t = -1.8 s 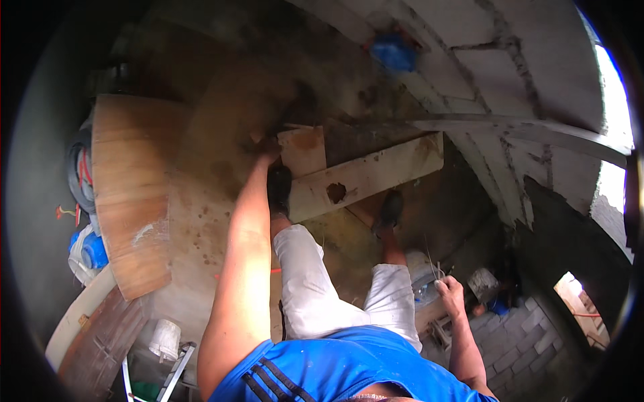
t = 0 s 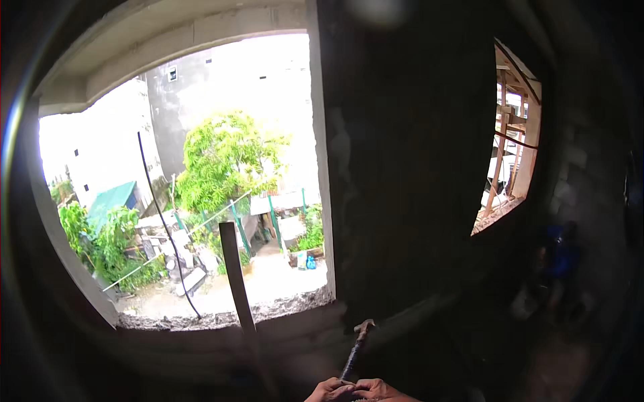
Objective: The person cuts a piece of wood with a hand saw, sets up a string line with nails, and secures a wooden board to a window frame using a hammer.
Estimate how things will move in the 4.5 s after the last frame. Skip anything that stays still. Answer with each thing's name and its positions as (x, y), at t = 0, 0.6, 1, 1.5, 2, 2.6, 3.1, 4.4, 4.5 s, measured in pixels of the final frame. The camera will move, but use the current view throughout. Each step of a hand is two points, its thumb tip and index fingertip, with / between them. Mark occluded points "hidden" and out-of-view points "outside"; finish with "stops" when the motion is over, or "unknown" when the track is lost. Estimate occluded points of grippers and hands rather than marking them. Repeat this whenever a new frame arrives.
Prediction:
claw hammer with black handle: (356, 350) (430, 294) (455, 274) (483, 221) (486, 177) (493, 136) (427, 37) hidden hidden
thin yellow string line: hidden hidden (376, 162) (289, 110) (296, 93) (303, 75) (293, 80) (303, 91) (301, 90)
left hand: (349, 386)/(350, 383) (369, 309)/(378, 300) (354, 82)/(363, 79) outside outside outside outside outside outside
right hand: (355, 392)/(356, 392) (407, 303)/(405, 303) (470, 261)/(469, 261) (469, 228)/(470, 227) (483, 182)/(481, 180) (493, 147)/(486, 144) (420, 4)/(418, 4) outside outside

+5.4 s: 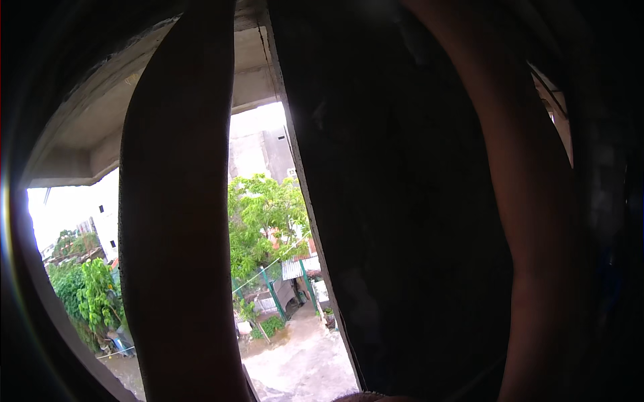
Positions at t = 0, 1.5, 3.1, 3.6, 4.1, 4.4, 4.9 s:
claw hammer with black handle: hidden hidden hidden hidden (557, 366) (552, 364) (549, 377)
thin yellow string line: (303, 201) (292, 198) (275, 225) (349, 284) (408, 397) (360, 374) (407, 384)
left hand: outside outside outside (325, 74)/(325, 73) (384, 383)/(382, 371) outside outside
right hand: outside outside (618, 270)/(620, 256) (584, 317)/(581, 309) (562, 350)/(556, 354) (552, 365)/(553, 359) (548, 377)/(549, 373)

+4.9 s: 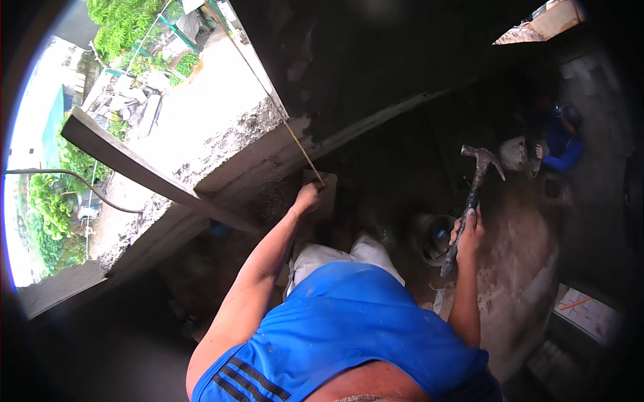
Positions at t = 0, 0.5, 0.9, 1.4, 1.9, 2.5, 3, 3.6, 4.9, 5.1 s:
claw hammer with black handle: (471, 204) (468, 203) (469, 201) (446, 221) (444, 227) (445, 231) (444, 232) (441, 228) (378, 188) (386, 184)
thin yellow string line: (277, 109) (173, 210) (225, 225) (276, 123) (285, 84) (273, 101) (267, 98) (273, 89) (273, 92) (287, 79)
left hand: (318, 189)/(322, 184) (306, 228)/(304, 225) (318, 230)/(312, 224) (300, 176)/(301, 178) (311, 145)/(311, 142) (304, 147)/(302, 143) stops
right hand: (470, 205)/(472, 195) (471, 202)/(469, 193) (470, 204)/(468, 195) (441, 224)/(438, 214) (444, 230)/(442, 221) (445, 234)/(443, 227) (446, 233)/(443, 226) (443, 231)/(440, 224) (380, 194)/(388, 193) (383, 191)/(390, 189)

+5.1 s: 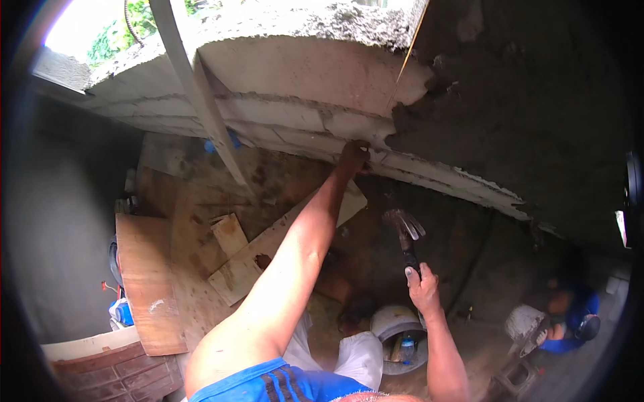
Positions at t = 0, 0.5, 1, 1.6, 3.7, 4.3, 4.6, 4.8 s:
claw hammer with black handle: (411, 260) (394, 227) (377, 212) (374, 214) (406, 273) (392, 253) (387, 249) (400, 253)
thin yellow string line: (404, 66) (384, 77) (405, 72) (404, 75) (312, 330) (229, 332) (215, 179) (339, 131)
small metal nail: (366, 161) (362, 159) (355, 161) (354, 159) (390, 266) (376, 249) hidden hidden
left hand: (358, 149)/(359, 141) (365, 151)/(365, 150) (362, 149)/(363, 148) (363, 149)/(361, 151) (391, 265)/(389, 268) (381, 253)/(376, 256) (376, 250)/(373, 252) (366, 217)/(365, 218)
right hand: (402, 266)/(409, 269) (393, 233)/(398, 221) (384, 213)/(386, 202) (378, 217)/(384, 208) (398, 262)/(401, 263) (383, 241)/(387, 245) (381, 232)/(386, 237) (390, 236)/(392, 242)

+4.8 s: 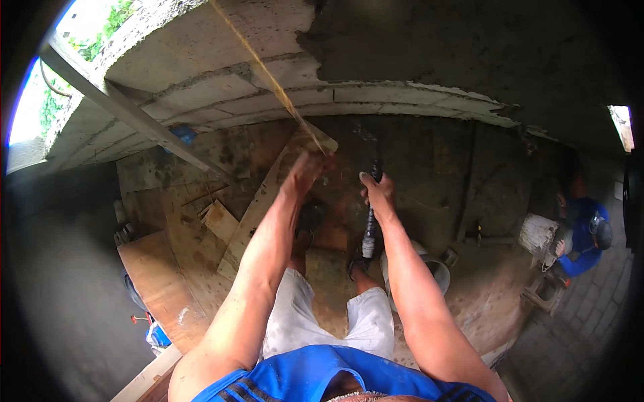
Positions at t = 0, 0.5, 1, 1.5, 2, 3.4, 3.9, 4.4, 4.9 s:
claw hammer with black handle: (374, 186) (392, 240) (403, 246) (392, 268) (396, 283) (387, 277) (382, 245) (377, 219) (348, 155)
thin yellow string line: (272, 82) (300, 44) (328, 12) (301, 9) outside (307, 9) (311, 8) (313, 15) outside
left hand: (327, 158)/(327, 159) (315, 92)/(319, 91) (320, 89)/(325, 87) (305, 90)/(309, 89) (305, 91)/(309, 91) (300, 84)/(304, 88) (305, 87)/(307, 88) stops
right hand: (357, 171)/(362, 176) (383, 228)/(386, 231) (394, 237)/(396, 241) (384, 261)/(387, 265) (387, 279)/(391, 284) (378, 269)/(383, 275) (372, 244)/(380, 249) (367, 221)/(379, 213) (339, 160)/(351, 150)

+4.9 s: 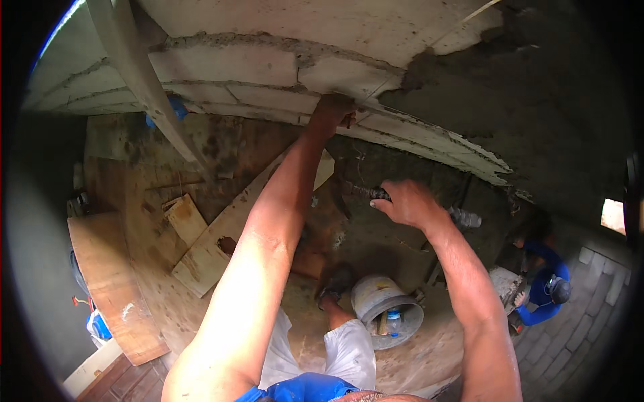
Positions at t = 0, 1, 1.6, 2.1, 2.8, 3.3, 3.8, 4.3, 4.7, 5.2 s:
claw hammer with black handle: (387, 197) (387, 162) (390, 164) (375, 190) (391, 160) (378, 199) (389, 160) (365, 217) (355, 199) (355, 199)
thin yellow string line: (443, 36) (491, 48) (487, 41) (484, 49) (526, 26) (494, 46) (490, 37) (485, 44) (485, 44) (522, 76)
small metal nail: (350, 120) (349, 118) (354, 118) (354, 121) (355, 119) (360, 122) (358, 118) (352, 104) stops
left hand: (358, 102)/(355, 102) (362, 102)/(361, 106) (362, 102)/(363, 105) (358, 108)/(355, 111) (364, 104)/(362, 105) (366, 109)/(362, 111) (360, 106)/(358, 107) (351, 102)/(353, 105) (350, 107)/(356, 113) (356, 110)/(360, 115)
right hand: (378, 201)/(390, 193) (374, 182)/(386, 172) (375, 176)/(390, 173) (371, 188)/(384, 178) (379, 181)/(393, 170) (370, 204)/(384, 192) (374, 172)/(388, 163) (362, 223)/(371, 215) (462, 69)/(461, 62) (495, 19)/(493, 20)

